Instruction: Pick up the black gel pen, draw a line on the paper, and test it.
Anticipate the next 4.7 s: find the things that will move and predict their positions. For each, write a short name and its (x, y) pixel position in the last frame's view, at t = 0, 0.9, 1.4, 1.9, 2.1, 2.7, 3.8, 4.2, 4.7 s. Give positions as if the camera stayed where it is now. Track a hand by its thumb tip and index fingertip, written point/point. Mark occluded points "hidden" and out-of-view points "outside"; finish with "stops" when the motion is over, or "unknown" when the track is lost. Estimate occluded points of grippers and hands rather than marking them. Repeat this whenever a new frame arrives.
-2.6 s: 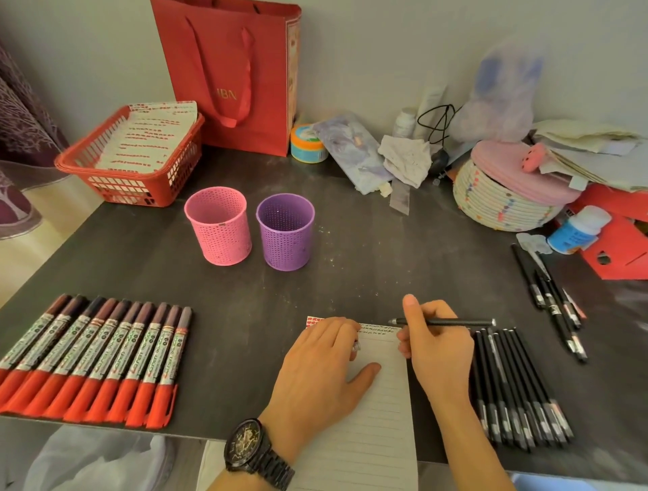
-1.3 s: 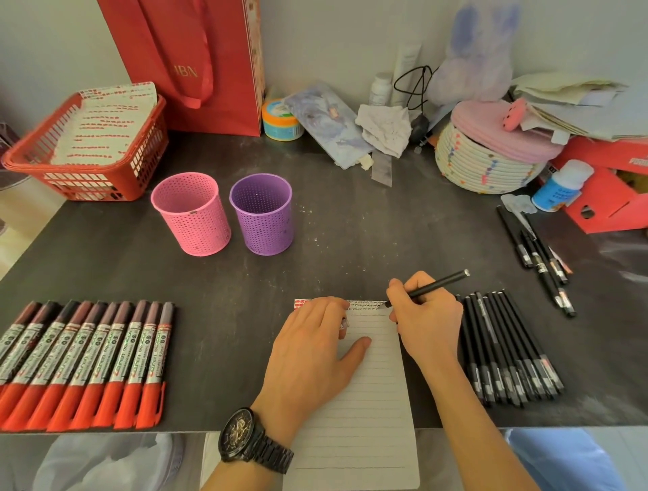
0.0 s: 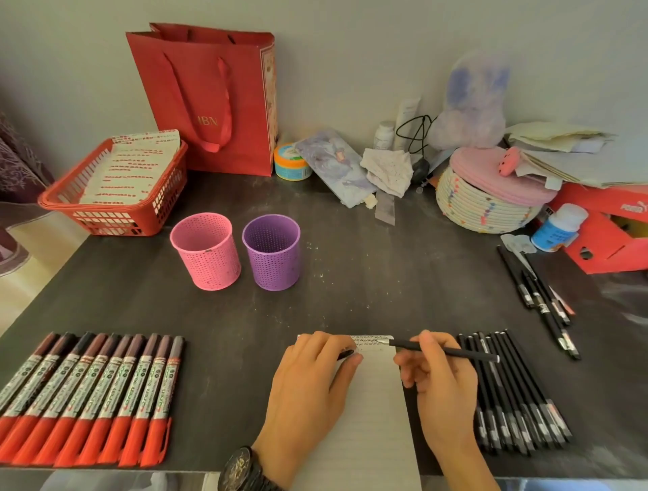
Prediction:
black gel pen: (437, 349) (404, 357) (399, 359) (396, 355) (482, 344) (555, 376) (549, 387) stops
black gel pen: (514, 276) (514, 276) (514, 276) (514, 276) (514, 276) (514, 276) (508, 261) (490, 260) (438, 379)
clear pen cap: (345, 354) (354, 363) (351, 367) (354, 356) (441, 374) (572, 424) (576, 428) stops
clear pen cap: (526, 298) (526, 298) (526, 298) (526, 298) (526, 298) (526, 298) (484, 294) (469, 293) (383, 373)
left hand: (356, 355)/(352, 350) (363, 365)/(361, 349) (361, 368)/(364, 351) (367, 375)/(365, 335) (367, 377)/(357, 341) (363, 370)/(339, 311) (359, 363)/(347, 322) (359, 363)/(347, 327) (349, 358)/(357, 338)
right hand: (422, 335)/(409, 348) (382, 348)/(379, 353) (372, 354)/(367, 352) (367, 353)/(368, 348) (459, 339)/(443, 347) (544, 381)/(545, 362) (507, 279)/(527, 273) (473, 268)/(475, 275) (413, 361)/(405, 378)

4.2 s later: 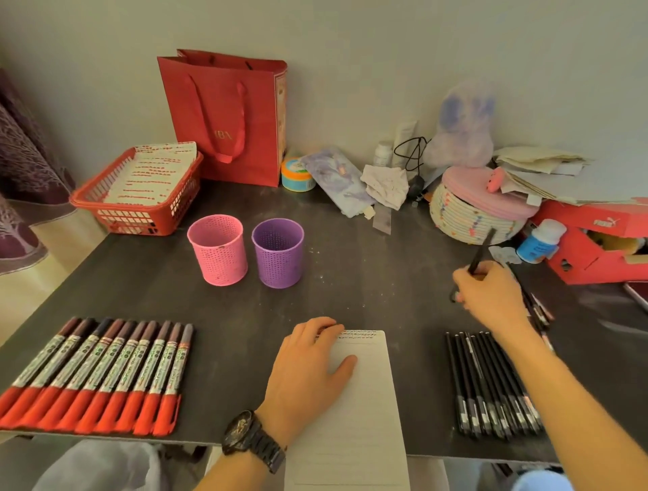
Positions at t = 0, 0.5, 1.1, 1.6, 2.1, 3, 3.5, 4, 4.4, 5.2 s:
black gel pen: (474, 264) (423, 363) (424, 365) (439, 357) (414, 341) (396, 327) (396, 327) (396, 327) (397, 324) (406, 321)
clear pen cap: (456, 295) (376, 359) (374, 380) (346, 343) (327, 375) (327, 374) (327, 374) (327, 374) (326, 373) (339, 328)
left hand: (353, 353)/(344, 322) (344, 346)/(352, 328) (402, 370)/(360, 400) (376, 359)/(344, 364) (342, 389)/(325, 364) (341, 390)/(325, 373) (343, 391)/(325, 376) (342, 392)/(323, 384) (345, 391)/(326, 370) (356, 351)/(348, 322)
right hand: (460, 271)/(461, 278) (401, 347)/(394, 363) (404, 350)/(391, 374) (435, 340)/(412, 351) (390, 325)/(398, 341) (365, 325)/(374, 339) (365, 324)/(373, 340) (367, 324)/(375, 340) (366, 316)/(375, 336) (397, 308)/(389, 313)

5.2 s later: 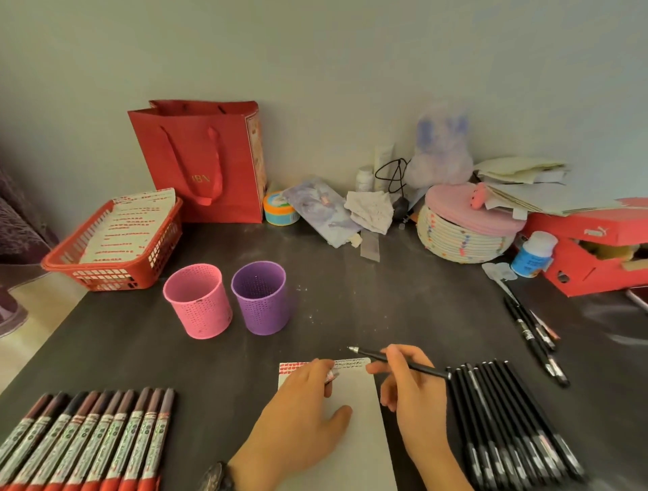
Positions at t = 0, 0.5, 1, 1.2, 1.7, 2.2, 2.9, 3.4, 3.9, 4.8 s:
black gel pen: (400, 362) (400, 369) (394, 373) (389, 372) (403, 373) (469, 416) (585, 420) (551, 403) (551, 415) (549, 414)
black retractable pen: (528, 334) (528, 334) (528, 334) (528, 334) (528, 334) (528, 334) (528, 334) (528, 334) (528, 334) (515, 318)
clear pen cap: (331, 376) (330, 373) (333, 380) (334, 382) (353, 382) (399, 415) (568, 471) (582, 458) stops
left hand: (350, 401)/(340, 368) (330, 378)/(335, 364) (335, 384)/(338, 365) (338, 385)/(340, 365) (359, 389)/(359, 371) (398, 416)/(411, 388) (350, 412)/(353, 376) (327, 407)/(325, 381) (330, 405)/(327, 375) (326, 401)/(326, 373)
right hand: (390, 349)/(382, 355) (392, 357)/(382, 370) (382, 361)/(379, 373) (378, 362)/(377, 368) (385, 359)/(388, 367) (477, 399)/(443, 393) (548, 419)/(538, 409) (540, 400)/(539, 383) (548, 406)/(544, 399) (522, 327)/(543, 330)

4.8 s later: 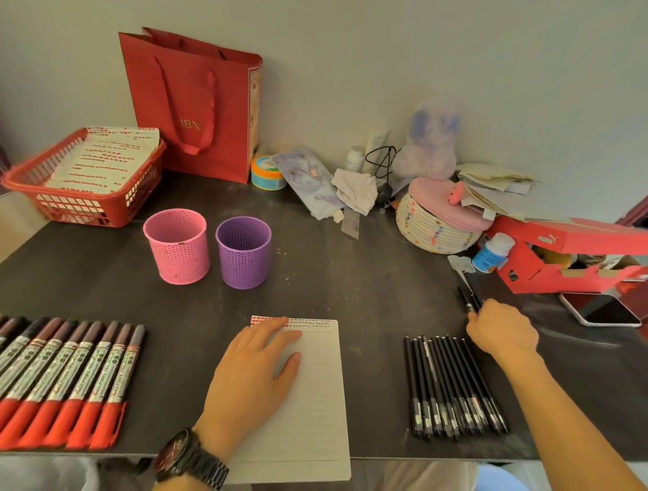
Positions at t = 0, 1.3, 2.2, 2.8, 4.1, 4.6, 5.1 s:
black retractable pen: (469, 304) (375, 353) (378, 310) (366, 309) (363, 308) (385, 320) (400, 357)
right hand: (474, 312)/(490, 317) (410, 322)/(394, 356) (353, 293)/(350, 302) (343, 306)/(348, 323) (346, 309)/(349, 325) (385, 296)/(361, 327) (429, 324)/(383, 369)

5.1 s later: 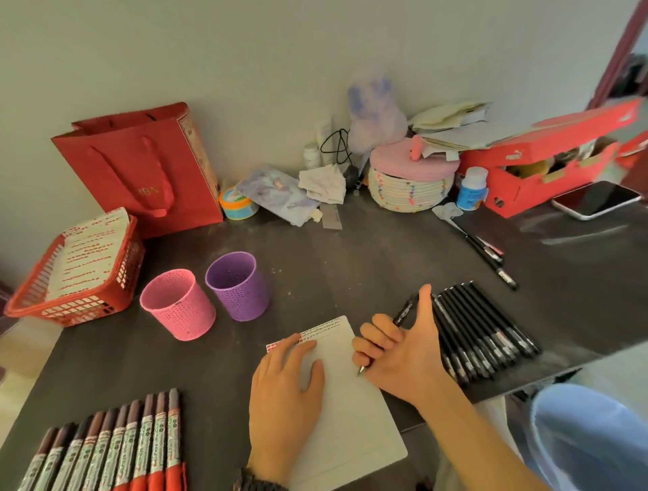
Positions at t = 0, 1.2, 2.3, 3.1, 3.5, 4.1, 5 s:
black retractable pen: (391, 329) (471, 356) outside (571, 445) (554, 428) (554, 428) hidden
black gel pen: (492, 263) (492, 263) (492, 263) (492, 263) (492, 263) (492, 263) (471, 253)
clear pen cap: (508, 280) (508, 280) (508, 280) (508, 280) (508, 280) (508, 280) (487, 296)
left hand: (316, 363)/(312, 343) (334, 363)/(321, 340) (532, 360)/(533, 327) (598, 371)/(608, 319) (603, 369)/(609, 318) (555, 335)/(555, 302) (309, 372)/(302, 345)
right hand: (425, 283)/(399, 341) (473, 355)/(445, 342) outside/(638, 344) (576, 451)/(571, 459) (550, 463)/(565, 462) (645, 365)/outside (482, 262)/(471, 269)

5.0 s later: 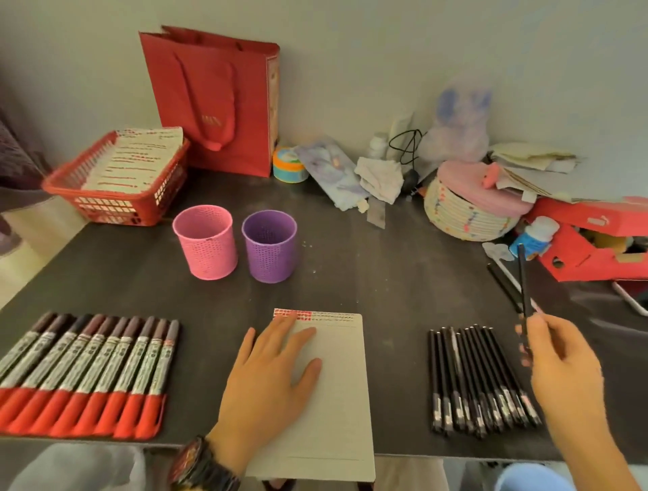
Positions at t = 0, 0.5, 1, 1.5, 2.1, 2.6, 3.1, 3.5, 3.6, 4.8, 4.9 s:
black gel pen: (525, 304) (380, 362) (400, 332) (422, 315) (380, 309) (380, 310) (380, 310) (380, 310) (380, 310) (393, 312) (393, 313)
clear pen cap: (528, 354) (332, 371) (337, 335) (341, 306) (306, 327) (306, 326) (305, 326) (305, 326) (305, 327) (317, 316) (318, 317)
left hand: (316, 358)/(313, 328) (327, 364)/(335, 357) (350, 348)/(333, 386) (357, 334)/(340, 322) (333, 361)/(309, 345) (333, 364)/(310, 343) (334, 364)/(314, 339) (334, 363)/(316, 335) (334, 363)/(316, 336) (319, 320)/(321, 314) (319, 322)/(322, 310)
right hand: (536, 318)/(521, 321) (345, 381)/(348, 367) (383, 330)/(364, 343) (392, 297)/(383, 307) (347, 304)/(353, 326) (348, 305)/(354, 328) (348, 306)/(353, 327) (349, 307)/(355, 328) (350, 307)/(355, 328) (386, 297)/(373, 310) (385, 300)/(373, 312)

